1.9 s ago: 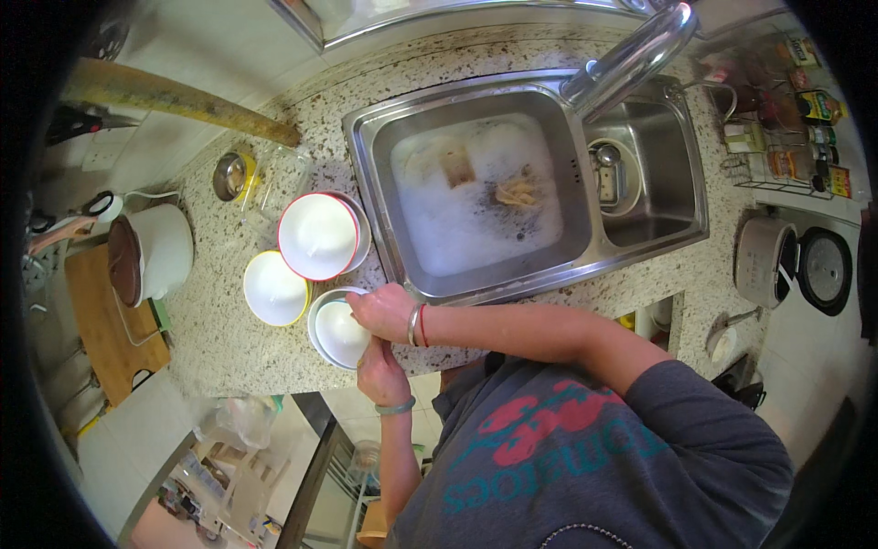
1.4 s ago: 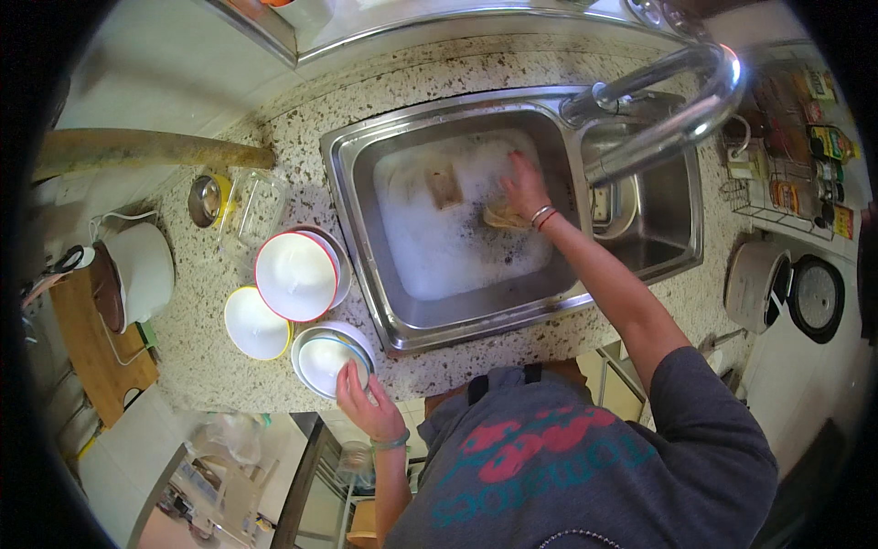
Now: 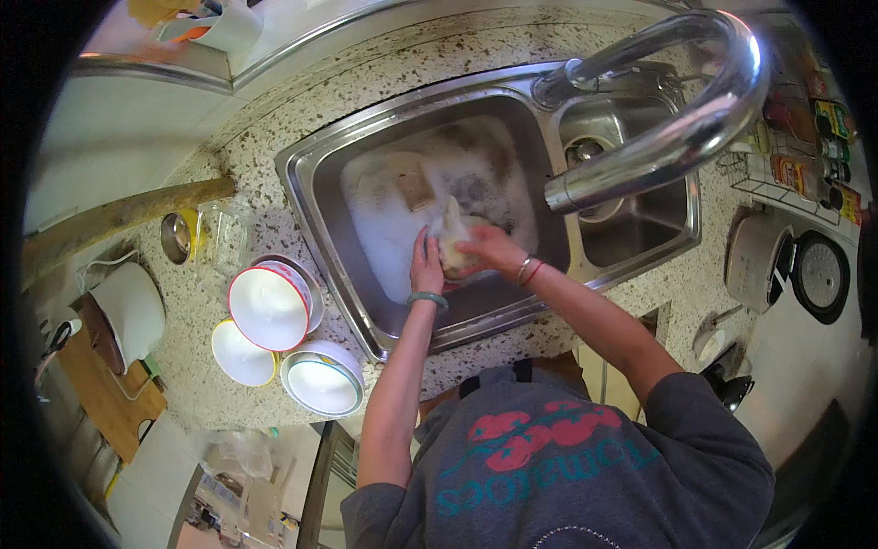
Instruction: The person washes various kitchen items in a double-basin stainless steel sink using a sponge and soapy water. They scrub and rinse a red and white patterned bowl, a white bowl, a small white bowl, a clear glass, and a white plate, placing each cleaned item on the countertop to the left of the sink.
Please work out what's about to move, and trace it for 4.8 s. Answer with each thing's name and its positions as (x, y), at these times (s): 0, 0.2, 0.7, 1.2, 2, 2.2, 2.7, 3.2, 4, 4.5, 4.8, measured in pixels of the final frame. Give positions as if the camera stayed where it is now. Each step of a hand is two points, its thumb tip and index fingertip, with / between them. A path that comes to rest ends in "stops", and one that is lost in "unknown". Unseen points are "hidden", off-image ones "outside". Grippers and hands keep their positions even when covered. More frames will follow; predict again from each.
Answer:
beige dishcloth: (457, 240) (454, 223) (444, 233) (462, 244) (444, 224) (455, 209) (452, 250) (427, 252) (458, 226) (456, 260) (476, 259)
clear glass bowl: (454, 254) (456, 256) (452, 270) (454, 256) (441, 249) (433, 261) (423, 236) (434, 229) (455, 240) (447, 246) (417, 236)
left hand: (432, 238)/(425, 225) (442, 238)/(433, 227) (428, 245)/(420, 235) (437, 245)/(429, 232) (415, 248)/(408, 228) (416, 265)/(400, 245) (431, 249)/(451, 237) (442, 261)/(459, 252) (461, 252)/(446, 250) (428, 225)/(412, 226) (395, 237)/(379, 217)
right hand: (460, 242)/(453, 242) (445, 246)/(447, 242) (463, 267)/(448, 259) (437, 274)/(439, 276) (469, 232)/(461, 223) (491, 212)/(486, 206) (470, 288)/(463, 277) (435, 270)/(431, 254) (465, 211)/(455, 215) (466, 232)/(448, 235) (481, 230)/(466, 238)

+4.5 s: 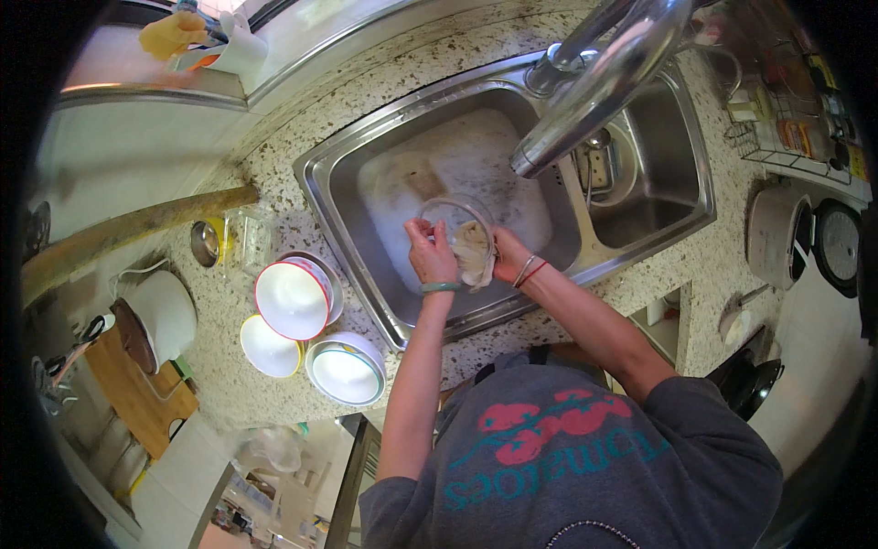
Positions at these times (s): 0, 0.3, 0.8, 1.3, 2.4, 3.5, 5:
beige dishcloth: (472, 253) (489, 249) (503, 226) (516, 202) hidden (481, 211) (474, 219)
clear glass bowl: (454, 236) (427, 230) (464, 224) (434, 222) (218, 266) (232, 261) (232, 261)
small clear glass jar: (427, 181) (427, 181) (427, 181) hidden hidden hidden (472, 227)
left hand: (439, 220)/(424, 222) (410, 234)/(394, 217) (444, 217)/(433, 201) (416, 232)/(398, 207) (220, 281)/(206, 270) (218, 325)/(203, 309) (479, 249)/(463, 213)
right hand: (478, 225)/(461, 228) (489, 220)/(477, 229) (449, 229)/(443, 220) (486, 224)/(495, 225) (237, 247)/(248, 229) (434, 184)/(446, 147) (486, 233)/(475, 220)

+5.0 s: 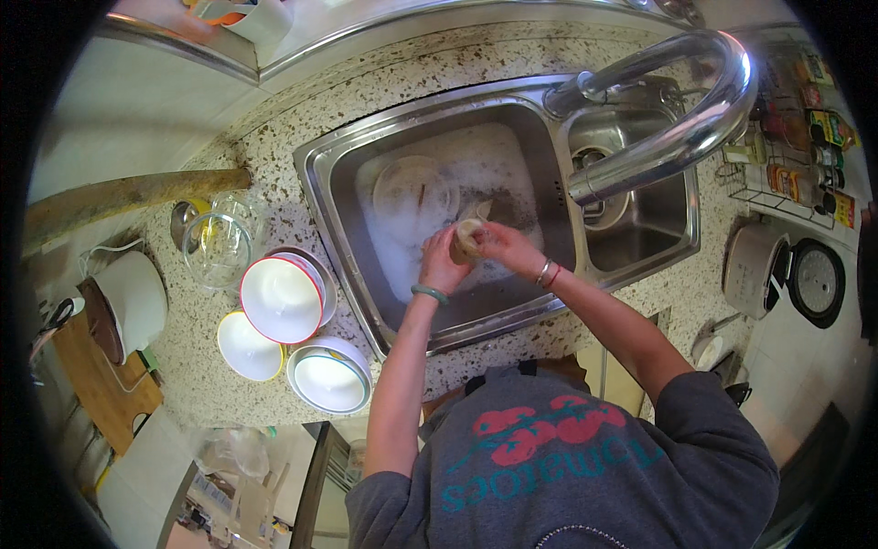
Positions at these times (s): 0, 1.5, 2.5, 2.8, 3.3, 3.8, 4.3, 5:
beige dishcloth: (472, 231) (460, 269) (477, 251) (474, 230) (469, 236) (459, 241) (462, 257) (473, 258)
small clear glass jar: (468, 239) (462, 261) (468, 241) (468, 231) (467, 233) (463, 238) stops
left hand: (471, 261)/(459, 223) (448, 229)/(450, 230) (443, 215)/(457, 223) (433, 211)/(450, 213) (429, 213)/(449, 221) (423, 209)/(461, 206) (444, 229)/(433, 209) (441, 228)/(440, 191)
right hand: (482, 246)/(472, 232) (472, 302)/(462, 279) (490, 237)/(498, 229) (500, 246)/(505, 209) (500, 263)/(487, 235) (489, 267)/(465, 238) (482, 277)/(445, 260) (491, 272)/(459, 239)

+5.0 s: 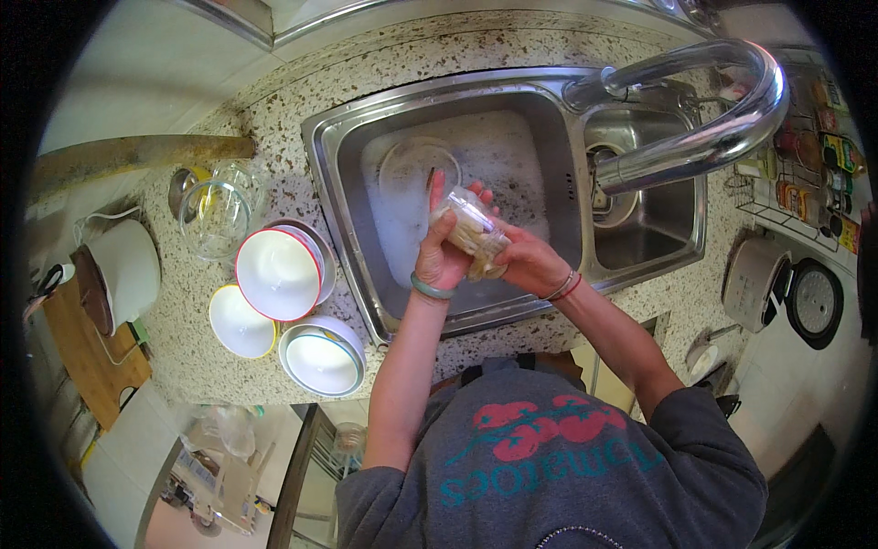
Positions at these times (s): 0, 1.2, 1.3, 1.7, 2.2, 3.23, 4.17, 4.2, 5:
beige dishcloth: (479, 244) (471, 227) (467, 221) (481, 237) (474, 222) (455, 223) (496, 236) (495, 234) (471, 215)
small clear glass jar: (466, 224) (464, 214) (463, 213) (468, 218) (467, 211) (444, 216) (465, 232) (467, 230) (461, 239)
left hand: (449, 210)/(449, 173) (468, 205)/(452, 169) (477, 202)/(445, 176) (463, 198)/(444, 172) (471, 205)/(452, 164) (436, 199)/(442, 182) (472, 253)/(454, 224) stops
right hand: (497, 259)/(466, 223) (495, 251)/(465, 226) (495, 250)/(460, 235) (505, 261)/(478, 227) (489, 258)/(464, 215) (496, 251)/(467, 242) (488, 225)/(489, 215) (488, 223)/(488, 213) (469, 221)/(474, 213)

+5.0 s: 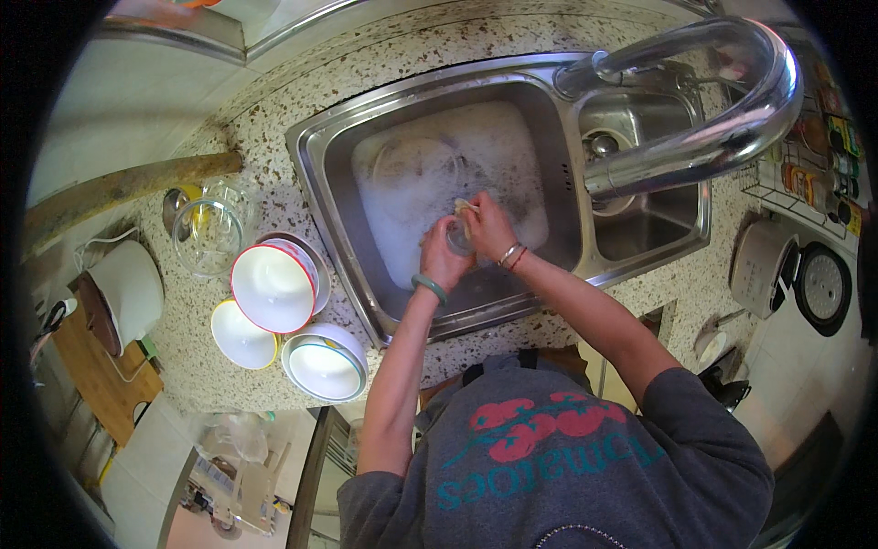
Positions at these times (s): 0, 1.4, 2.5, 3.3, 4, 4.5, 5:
beige dishcloth: (468, 211) (499, 210) (499, 210) (499, 210) (499, 210) (499, 216) (441, 220)
small clear glass jar: (460, 236) (461, 234) (603, 178) hidden hidden hidden hidden
round clear plastic lid: (421, 172) (421, 172) (421, 172) (421, 172) (451, 198) (438, 213) (455, 210)
left hand: (475, 252)/(456, 222) (430, 213)/(447, 204) (419, 212)/(389, 225) (407, 214)/(382, 215) (439, 196)/(422, 197) (430, 220)/(417, 212) (447, 240)/(441, 209)
right hand: (467, 217)/(472, 208) (458, 244)/(460, 199) (591, 188)/(623, 169) (472, 194)/(480, 174) (483, 194)/(484, 189) (494, 213)/(495, 204) (442, 223)/(439, 207)

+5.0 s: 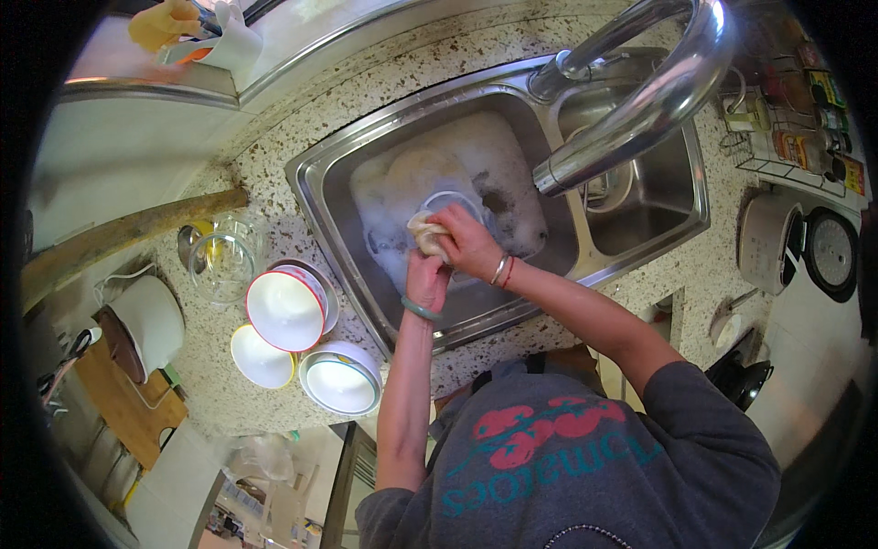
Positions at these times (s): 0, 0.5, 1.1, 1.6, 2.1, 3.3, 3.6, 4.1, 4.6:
beige dishcloth: (428, 235) (462, 239) (476, 186) (456, 240) (456, 237) (510, 204) stops
round clear plastic lid: (450, 224) (448, 241) (442, 241) (444, 256) (463, 257) (466, 232) (549, 181) (598, 171) (590, 150)
left hand: (445, 254)/(436, 225) (442, 260)/(433, 247) (439, 267)/(441, 241) (422, 249)/(435, 242) (429, 250)/(443, 242) (411, 235)/(403, 231) (484, 208)/(454, 182) (464, 198)/(438, 186) (402, 214)/(378, 205)
right hand: (438, 238)/(433, 223) (469, 238)/(471, 227) (484, 188)/(484, 174) (456, 236)/(457, 223) (451, 228)/(461, 224) (489, 229)/(487, 220) (576, 197)/(571, 190) (604, 182)/(594, 180) (565, 188)/(566, 171)

